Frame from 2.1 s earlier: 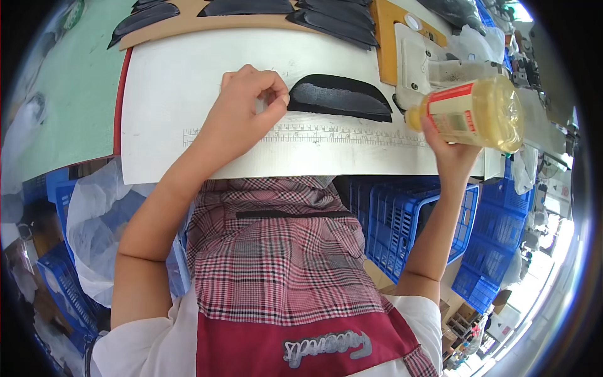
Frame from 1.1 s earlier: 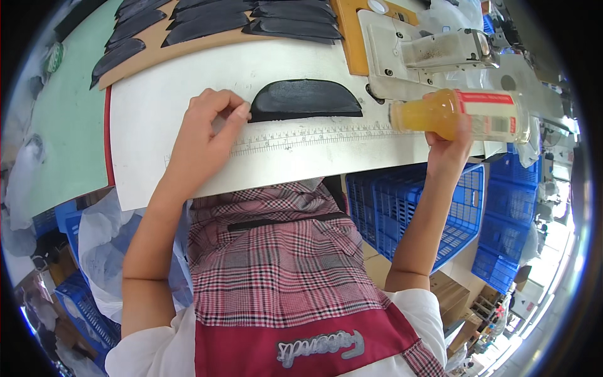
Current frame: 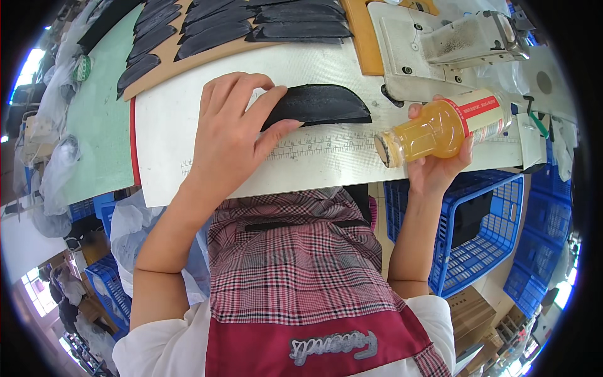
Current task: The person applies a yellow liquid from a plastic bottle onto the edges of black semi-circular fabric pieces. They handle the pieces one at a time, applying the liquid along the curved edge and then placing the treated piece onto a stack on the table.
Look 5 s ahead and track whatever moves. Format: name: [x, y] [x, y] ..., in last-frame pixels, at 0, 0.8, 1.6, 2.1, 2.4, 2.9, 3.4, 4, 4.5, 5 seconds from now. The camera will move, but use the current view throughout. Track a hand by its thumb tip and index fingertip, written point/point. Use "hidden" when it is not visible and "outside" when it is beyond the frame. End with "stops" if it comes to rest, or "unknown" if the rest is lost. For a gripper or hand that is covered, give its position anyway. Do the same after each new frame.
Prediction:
plastic bottle of yellow liquid: [445, 127] [441, 129] [440, 127] [432, 144] [396, 148] [370, 152] [356, 148] [412, 144] stops
black semi-circular fabric piece: [318, 104] [320, 104] [305, 106] [317, 88] [336, 68] [309, 91] [246, 6] outside [296, 28] [293, 30]
left hand: [288, 123]/[280, 93] [299, 116]/[292, 88] [247, 102]/[251, 107] [282, 68]/[287, 75] [305, 32]/[313, 46] [277, 65]/[285, 78] outside outside [256, 26]/[247, 26] [242, 20]/[236, 20]
right hand: [480, 143]/[436, 99] [476, 141]/[431, 97] [480, 144]/[440, 98] [467, 159]/[415, 113] [394, 197]/[358, 131] [357, 209]/[325, 133] [332, 202]/[318, 130] [429, 178]/[390, 116] [428, 181]/[385, 117] [426, 181]/[384, 118]

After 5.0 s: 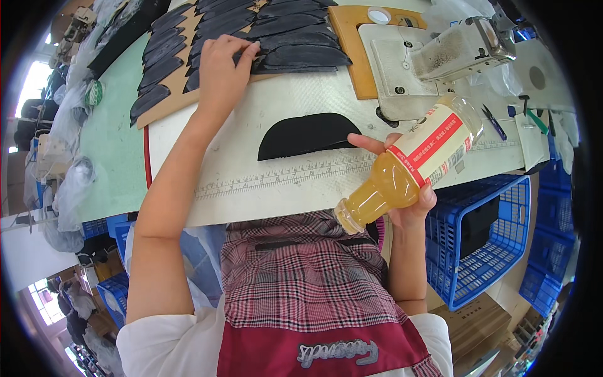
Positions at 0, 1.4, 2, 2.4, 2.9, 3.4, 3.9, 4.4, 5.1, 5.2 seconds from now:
plastic bottle of yellow liquid: [416, 160] [479, 152] [473, 157] [471, 159] [466, 154] [412, 96] [369, 104] [390, 134] [342, 71] [361, 68]
black semi-circular fabric piece: [308, 135] [353, 131] [360, 132] [326, 130] [324, 130] [309, 130] [295, 137] [308, 131] [304, 140] [314, 134]
left hand: [256, 49]/[249, 48] [354, 144]/[351, 123] [348, 131]/[365, 116] [358, 129]/[368, 119] [301, 121]/[293, 107] [281, 152]/[277, 149] [284, 150]/[283, 148] [285, 151]/[284, 150] [289, 154]/[287, 150] [290, 155]/[288, 152]
right hand: [431, 191]/[391, 137] [512, 171]/[470, 119] [504, 176]/[465, 127] [500, 180]/[461, 133] [495, 170]/[456, 125] [367, 129]/[379, 80] [309, 156]/[323, 108] [318, 160]/[326, 97] [297, 136]/[312, 95] [311, 130]/[326, 93]

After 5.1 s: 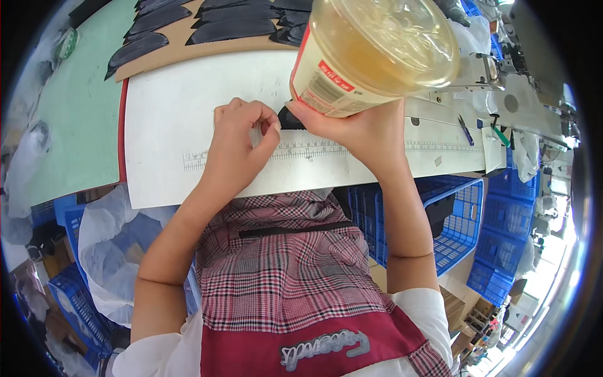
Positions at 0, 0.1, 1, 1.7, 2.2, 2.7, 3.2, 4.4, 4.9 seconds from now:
plastic bottle of yellow liquid: [369, 55] [387, 57] [430, 136] [427, 136] [424, 135] [413, 138] [374, 141] [367, 147] [414, 113]
black semi-circular fabric piece: [290, 119] [302, 114] [330, 109] [334, 107] [311, 106] [328, 94] [314, 92] outside outside
left hand: [273, 132]/[271, 127] [274, 133]/[273, 130] [311, 104]/[309, 79] [321, 104]/[318, 86] [253, 106]/[255, 122] [288, 70]/[287, 80] [274, 72]/[274, 84] outside outside
right hand: [304, 110]/[327, 70] [319, 107]/[340, 72] [454, 146]/[423, 112] [450, 151]/[413, 111] [450, 150]/[414, 110] [435, 151]/[389, 110] [375, 188]/[326, 135] [369, 194]/[331, 134] [436, 128]/[402, 89]

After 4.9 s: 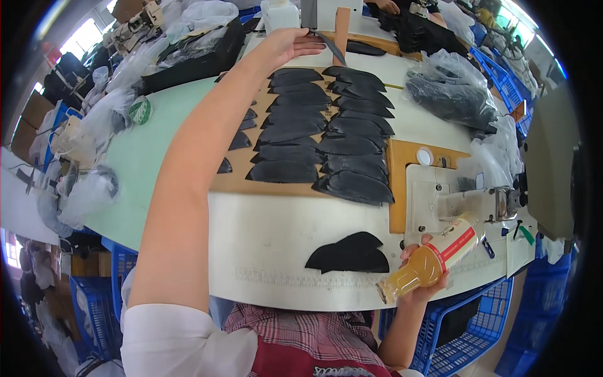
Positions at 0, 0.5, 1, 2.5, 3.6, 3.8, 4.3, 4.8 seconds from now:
plastic bottle of yellow liquid: [435, 258] [429, 251] [430, 261] [439, 292] [429, 271] [428, 268] [424, 255] [386, 243]
black semi-circular fabric piece: [330, 45] [296, 74] hidden hidden hidden hidden hidden hidden
black semi-circular fabric piece: [349, 255] [349, 255] [349, 255] [358, 254] [354, 256] [348, 255] [338, 253] [317, 256]
left hand: [306, 30]/[316, 35] [271, 71]/[265, 74] [328, 269]/[328, 222] [343, 245]/[343, 234] [316, 261]/[316, 250] [310, 257]/[309, 247] [310, 253]/[305, 249] [313, 256]/[310, 253]
right hand: [449, 273]/[432, 233] [442, 273]/[428, 230] [450, 280]/[435, 231] [449, 307]/[442, 264] [438, 292]/[420, 242] [435, 289]/[418, 238] [404, 271]/[409, 228] [324, 276]/[340, 250]

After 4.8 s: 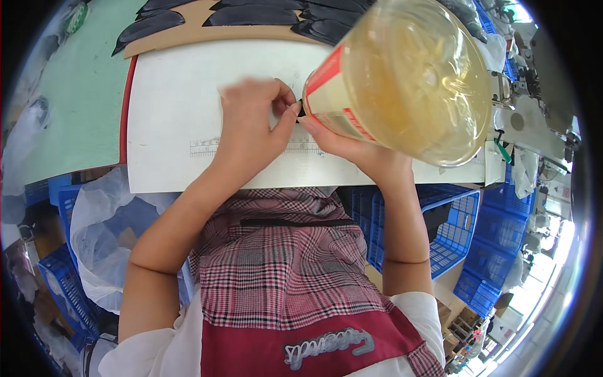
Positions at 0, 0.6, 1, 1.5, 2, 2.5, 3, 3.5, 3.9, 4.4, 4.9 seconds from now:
plastic bottle of yellow liquid: [400, 83] [466, 112] [415, 58] [464, 102] [468, 118] [445, 147] [443, 149] [442, 149] [441, 150] [428, 153] [425, 173]
black semi-circular fabric piece: [301, 107] [345, 106] [320, 111] [346, 108] [349, 110] [356, 110] [374, 113] [357, 108] [435, 103] [441, 98] [413, 98]
left hand: [294, 109]/[289, 105] [288, 107]/[283, 107] [287, 108]/[284, 107] [290, 108]/[284, 110] [288, 108]/[280, 110] [331, 79]/[322, 78] [353, 100]/[340, 91] [307, 94]/[298, 102] [433, 78]/[418, 82] [435, 67]/[428, 77] [406, 73]/[400, 84]
right hand: [315, 130]/[336, 93] [421, 121]/[440, 112] [345, 91]/[367, 60] [418, 112]/[435, 98] [427, 132]/[441, 112] [465, 161]/[435, 123] [465, 164]/[436, 123] [463, 166]/[437, 125] [453, 165]/[420, 122] [420, 181]/[401, 135] [416, 222]/[389, 144]

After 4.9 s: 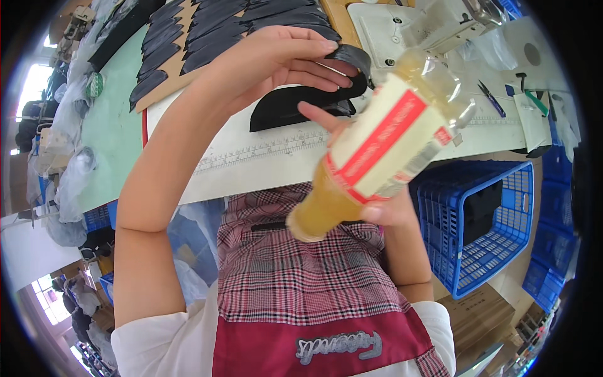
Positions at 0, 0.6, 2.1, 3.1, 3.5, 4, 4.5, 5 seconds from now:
plastic bottle of yellow liquid: [384, 146] [340, 128] [411, 92] [417, 60] [306, 44] [344, 51] [389, 38] [376, 38]
black semi-circular fabric piece: [354, 66] outside hidden hidden hidden hidden hidden hidden
black semi-circular fabric piece: [287, 107] [287, 107] [287, 107] [291, 110] [266, 123] [280, 111] [295, 108] [297, 109]
left hand: [331, 44]/[342, 58] outside [206, 40]/[203, 44] [257, 126]/[253, 121] [260, 125]/[256, 125] stops
right hand: [373, 211]/[339, 126] [309, 169]/[314, 110] [439, 97]/[393, 68] [404, 66]/[391, 42] [252, 122]/[269, 85] [291, 123]/[303, 79] [336, 75]/[356, 47] [321, 90]/[343, 62]

